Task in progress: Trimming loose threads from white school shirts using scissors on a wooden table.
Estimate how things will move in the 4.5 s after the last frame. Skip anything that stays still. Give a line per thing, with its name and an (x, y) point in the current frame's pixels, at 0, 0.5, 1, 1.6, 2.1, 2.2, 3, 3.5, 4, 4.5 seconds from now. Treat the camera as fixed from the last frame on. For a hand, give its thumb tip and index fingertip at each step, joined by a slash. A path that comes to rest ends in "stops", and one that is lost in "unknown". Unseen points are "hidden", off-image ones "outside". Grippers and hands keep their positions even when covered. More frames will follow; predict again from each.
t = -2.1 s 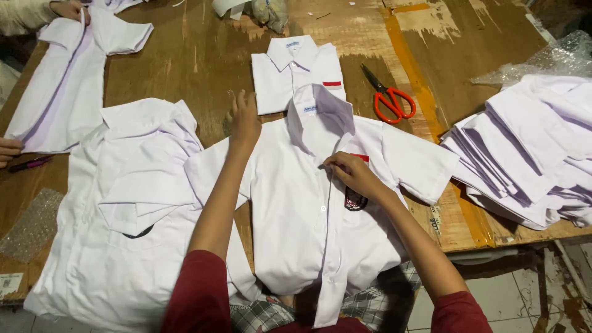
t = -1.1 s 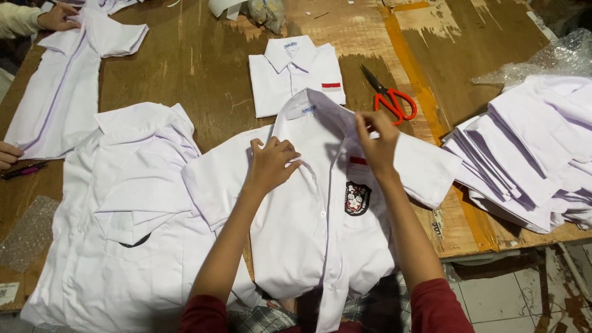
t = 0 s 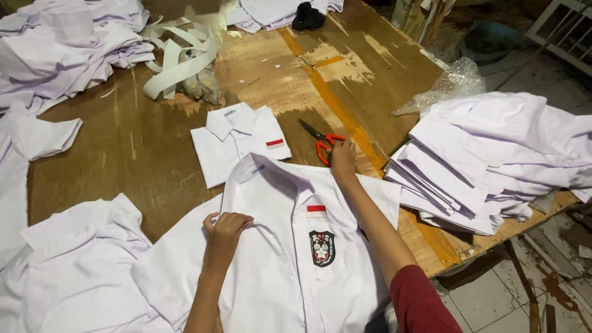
red-handled scissors: (324, 140) (330, 139) (304, 218) (289, 214) (289, 218) (289, 216) (285, 215) (289, 209) (288, 213) (298, 203)
left hand: (252, 223)/(252, 222) (248, 221)/(246, 220) (239, 219)/(236, 220) (233, 221)/(234, 219) (232, 221)/(232, 220) (232, 221)/(232, 220) (233, 222)/(232, 219) (187, 204)/(187, 203) (211, 225)/(216, 217) (256, 223)/(254, 212)
right hand: (326, 151)/(337, 145) (331, 154)/(339, 139) (310, 238)/(312, 216) (298, 231)/(301, 210) (301, 239)/(303, 212) (301, 235)/(303, 211) (299, 226)/(300, 208) (290, 224)/(300, 209) (292, 232)/(297, 211) (298, 227)/(307, 204)

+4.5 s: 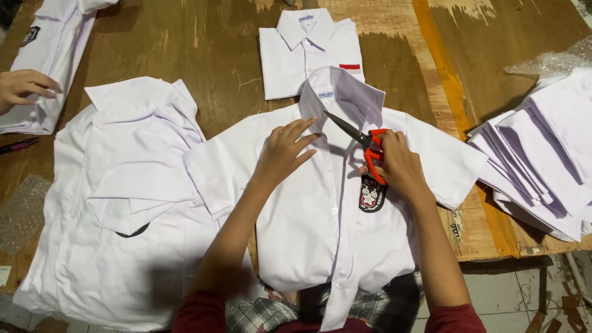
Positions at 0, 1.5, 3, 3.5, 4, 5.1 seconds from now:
red-handled scissors: (368, 142) (362, 147) (379, 160) (379, 161) (377, 161) (366, 159)
left hand: (314, 151)/(316, 138) (330, 145)/(327, 140) (329, 134)/(324, 136) (329, 136)/(325, 138) (331, 137)/(325, 137) (261, 102)/(265, 109)
right hand: (359, 168)/(376, 146) (361, 166)/(369, 150) (388, 188)/(401, 166) (385, 183)/(400, 167) (380, 181)/(397, 168) (363, 176)/(377, 165)

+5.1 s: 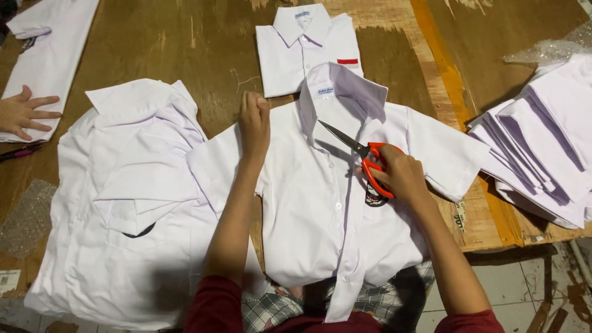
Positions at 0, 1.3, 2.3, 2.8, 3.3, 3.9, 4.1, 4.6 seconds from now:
red-handled scissors: (364, 153) (375, 150) (375, 149) (376, 149) (391, 156) (388, 180) (383, 184) (379, 180)
left hand: (259, 100)/(263, 107) (288, 131)/(291, 125) (328, 165)/(322, 165) stops
right hand: (363, 170)/(376, 159) (370, 167)/(384, 155) (369, 166)/(383, 152) (370, 166)/(383, 152) (378, 189)/(400, 159) (396, 202)/(407, 181) (390, 206)/(401, 183) (387, 202)/(399, 183)

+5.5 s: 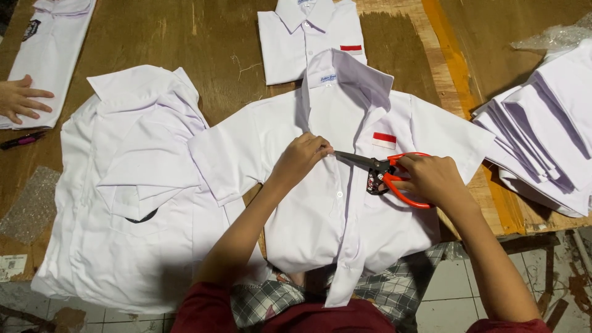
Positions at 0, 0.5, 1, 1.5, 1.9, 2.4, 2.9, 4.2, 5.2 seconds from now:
red-handled scissors: (383, 166) (393, 168) (409, 192) (399, 212) (394, 213) (394, 208) (393, 204) (390, 206) (389, 208)
left hand: (331, 152)/(325, 151) (223, 104)/(212, 82) (338, 205)/(329, 198) (334, 191)/(329, 194) (334, 190)/(339, 178) (334, 188)/(340, 174) (335, 189)/(341, 176) (236, 113)/(240, 94) (279, 128)/(264, 115)
right hand: (392, 188)/(405, 168) (392, 190)/(407, 172) (395, 230)/(421, 192) (406, 237)/(419, 212) (405, 235)/(415, 210) (406, 231)/(414, 206) (406, 227)/(414, 203) (396, 229)/(406, 211) (395, 227)/(408, 221)

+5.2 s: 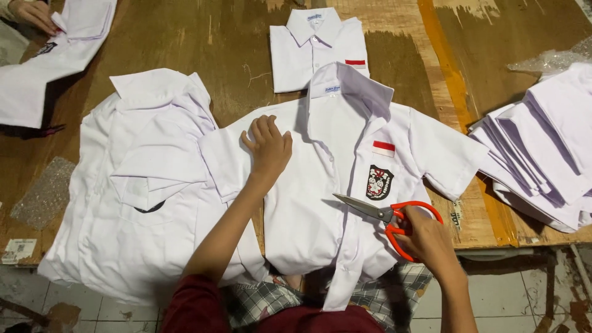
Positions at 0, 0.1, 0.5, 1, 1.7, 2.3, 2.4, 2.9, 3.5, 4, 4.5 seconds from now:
red-handled scissors: (388, 215) (391, 213) (397, 211) (397, 196) (393, 210) (392, 218) (391, 219) (394, 229) (397, 228) (392, 223) (388, 223)
left hand: (285, 133)/(272, 120) (284, 131)/(269, 122) (279, 118)/(270, 116) (278, 79)/(271, 80) (302, 238)/(298, 228) (288, 217)/(290, 218) (271, 204)/(278, 205) (289, 230)/(294, 224) (332, 226)/(327, 225) (329, 218)/(325, 219) (333, 219)/(324, 222)
right hand: (392, 233)/(405, 227) (398, 230)/(410, 224) (406, 233)/(414, 215) (404, 217)/(415, 199) (388, 230)/(400, 210) (385, 238)/(395, 217) (387, 240)/(397, 217) (395, 250)/(406, 227) (402, 250)/(417, 229) (403, 239)/(415, 219) (410, 244)/(409, 219)

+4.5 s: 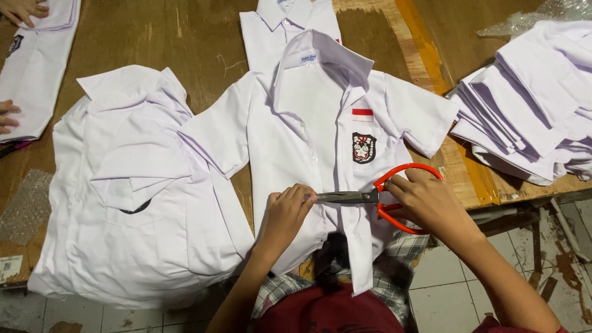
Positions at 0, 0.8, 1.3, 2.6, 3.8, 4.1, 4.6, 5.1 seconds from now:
red-handled scissors: (373, 197) (372, 191) (364, 204) (358, 103) (346, 27) (339, 63) (340, 129) (345, 160)
unbuttoned white school shirt with badge: (320, 158) (319, 159) (319, 159) (324, 168) (315, 116) (316, 144) (317, 137) (315, 142)
left hand: (318, 198)/(310, 203) (296, 195)/(292, 200) (262, 207)/(258, 209) (267, 106)/(255, 88) (265, 15)/(258, 23) (265, 66)/(261, 66) (323, 200)/(311, 206) (363, 233)/(352, 240)
right hand: (395, 214)/(392, 190) (394, 208)/(397, 188) (372, 224)/(380, 204) (369, 116)/(370, 89) (352, 29)/(365, 21) (346, 77)/(351, 59) (338, 146)/(351, 132) (350, 175)/(359, 163)

